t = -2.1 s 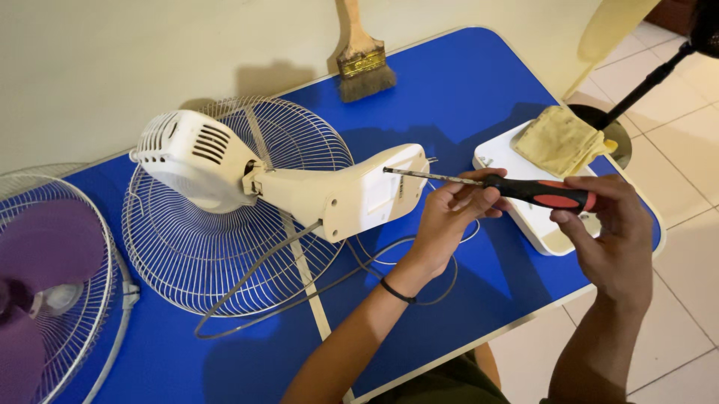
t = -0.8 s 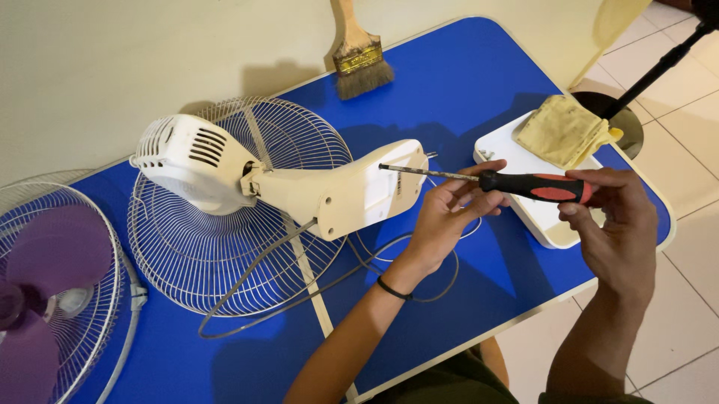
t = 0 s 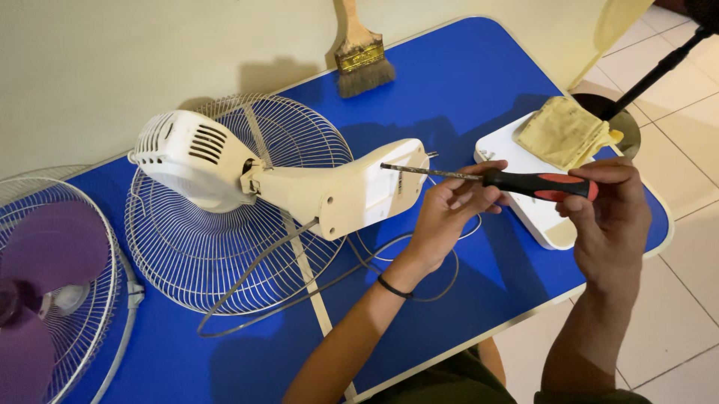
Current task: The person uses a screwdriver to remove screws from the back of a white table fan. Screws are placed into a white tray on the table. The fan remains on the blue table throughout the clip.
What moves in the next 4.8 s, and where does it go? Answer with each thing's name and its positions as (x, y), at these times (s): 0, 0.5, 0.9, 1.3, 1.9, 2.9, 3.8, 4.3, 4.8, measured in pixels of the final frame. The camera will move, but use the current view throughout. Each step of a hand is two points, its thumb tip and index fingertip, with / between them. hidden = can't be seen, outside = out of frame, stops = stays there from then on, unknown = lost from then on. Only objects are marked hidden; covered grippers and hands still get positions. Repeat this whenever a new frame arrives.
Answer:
right hand: (567, 192)/(580, 186) (564, 200)/(580, 179) (558, 200)/(579, 184) (549, 204)/(574, 183) (571, 194)/(579, 187) (574, 197)/(562, 180) (573, 203)/(586, 187) (568, 193)/(593, 180) (564, 191)/(580, 180)

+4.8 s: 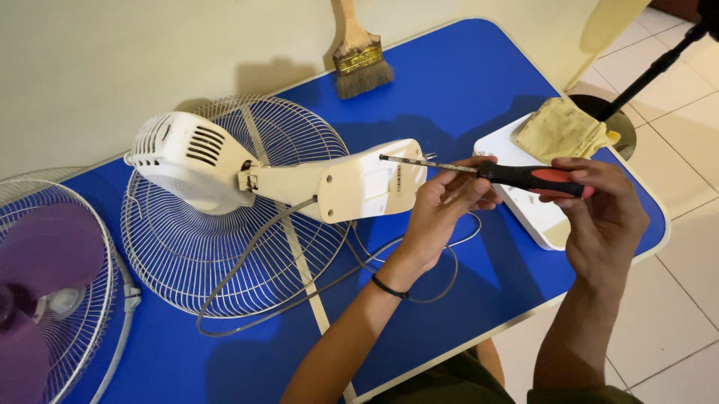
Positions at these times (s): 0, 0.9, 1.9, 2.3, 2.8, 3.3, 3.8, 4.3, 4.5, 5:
small metal screw: (382, 157) (379, 167) (378, 166) (379, 167) (379, 170) stops
left hand: (481, 182)/(492, 161) (481, 183)/(489, 159) (440, 203)/(443, 178) (443, 203)/(445, 179) (445, 204)/(447, 182) (447, 207)/(448, 184) (449, 204)/(454, 186) stops
right hand: (557, 191)/(572, 179) (551, 182)/(576, 166) (559, 187)/(572, 175) (559, 187)/(569, 172) (553, 178)/(577, 172) (557, 183)/(552, 168) (529, 183)/(552, 170) (535, 180)/(549, 166) (536, 190)/(550, 169) (534, 190)/(551, 172)

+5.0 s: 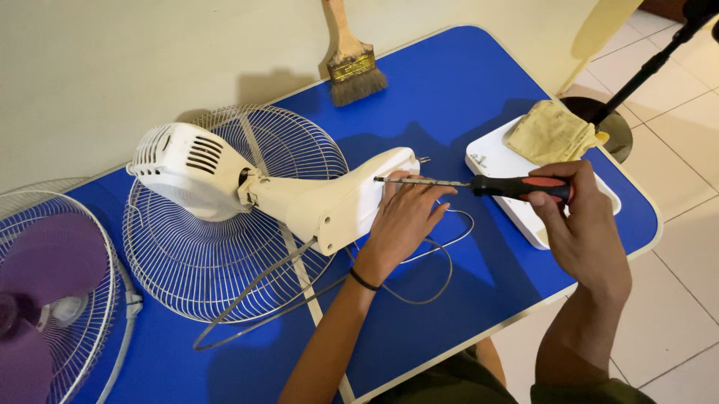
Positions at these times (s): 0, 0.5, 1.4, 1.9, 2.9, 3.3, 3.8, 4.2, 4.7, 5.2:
red and black screwdriver: (481, 186) (478, 191) (479, 186) (480, 185) (634, 168) (651, 139) (618, 217) (601, 227) (603, 221) (560, 190)
left hand: (447, 207)/(452, 192) (447, 207)/(447, 191) (447, 208)/(451, 191) (447, 209)/(452, 194) (509, 224)/(509, 218) (525, 180)/(532, 173) (523, 185)/(528, 181) (515, 188)/(517, 187) (529, 198)/(529, 184) (525, 198)/(517, 188)
right hand: (530, 193)/(547, 175) (532, 200)/(541, 186) (532, 185)/(541, 191) (544, 176)/(537, 189) (707, 125)/(675, 128) (620, 140)/(634, 134) (545, 200)/(548, 191) (529, 206)/(538, 200) (536, 202)/(545, 194) (525, 187)/(531, 182)

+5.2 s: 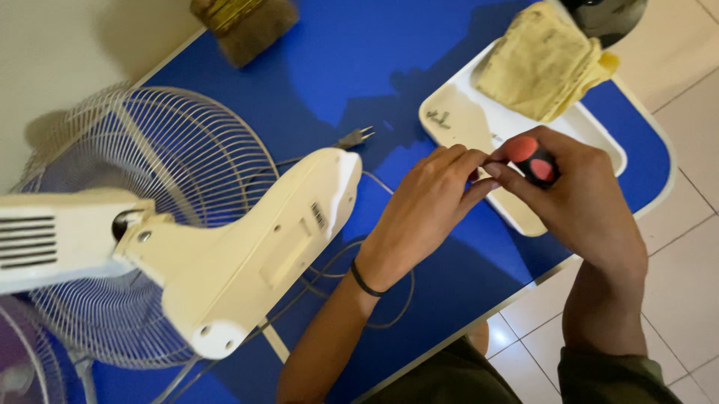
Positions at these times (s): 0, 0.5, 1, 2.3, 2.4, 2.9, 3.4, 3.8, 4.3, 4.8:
red and black screwdriver: (544, 172) (510, 204) (447, 256) (333, 279) (333, 278) (335, 271) stops
white table fan body: (185, 252) (185, 252) (185, 252) (158, 245) (156, 245) (160, 238) stops
small metal screw: (482, 168) (446, 206) (390, 261) (289, 267) (289, 264) (293, 257) stops
left hand: (494, 186)/(483, 169) (444, 226)/(433, 208) (376, 290)/(370, 271) (291, 274)/(298, 260) (290, 274)/(299, 256) (303, 261)/(298, 253) (301, 255)/(293, 245) stops
right hand: (493, 170)/(504, 158) (457, 206)/(469, 193) (401, 273)/(408, 250) (294, 284)/(291, 265) (293, 282)/(290, 263) (296, 271)/(293, 254) (302, 269)/(291, 254) stops

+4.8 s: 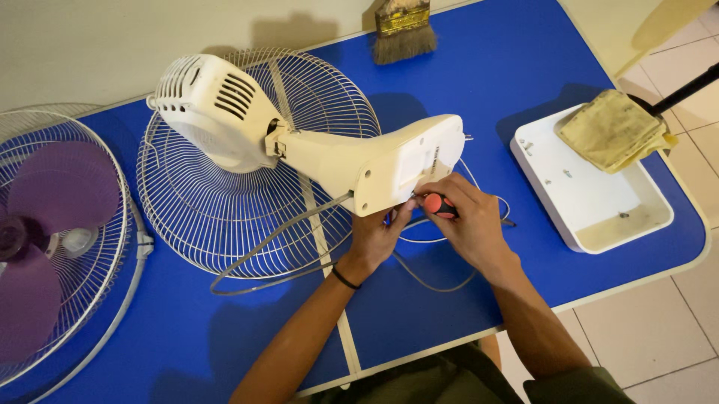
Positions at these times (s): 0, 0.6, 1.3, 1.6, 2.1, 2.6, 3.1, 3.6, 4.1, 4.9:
red and black screwdriver: (453, 211) (453, 215) (450, 217) (452, 216) (452, 215) (526, 214) (567, 220) (545, 208) (536, 213) (534, 219)
right hand: (422, 210)/(422, 188) (425, 213)/(421, 190) (423, 218)/(421, 194) (422, 218)/(422, 194) (423, 216)/(423, 191) (507, 204)/(518, 186) (605, 200)/(616, 183) (621, 213)/(626, 205) (612, 225)/(610, 213) (603, 229)/(614, 221)

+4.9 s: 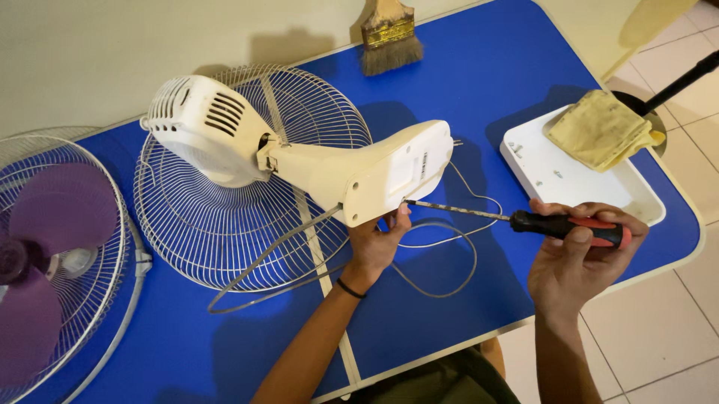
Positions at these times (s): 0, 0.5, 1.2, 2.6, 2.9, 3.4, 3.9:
red and black screwdriver: (521, 221) (520, 219) (520, 216) (507, 227) (510, 231) (510, 233) (521, 220)
left hand: (407, 206)/(407, 206) (408, 203)/(409, 207) (407, 204)/(408, 205) (447, 237)/(458, 219) (442, 226)/(457, 219) (395, 220)/(406, 222) (411, 201)/(419, 203)
right hand: (586, 229)/(598, 220) (582, 222)/(600, 220) (568, 223)/(598, 216) (546, 249)/(563, 225) (542, 253)/(561, 229) (539, 255)/(565, 231) (564, 235)/(590, 224)

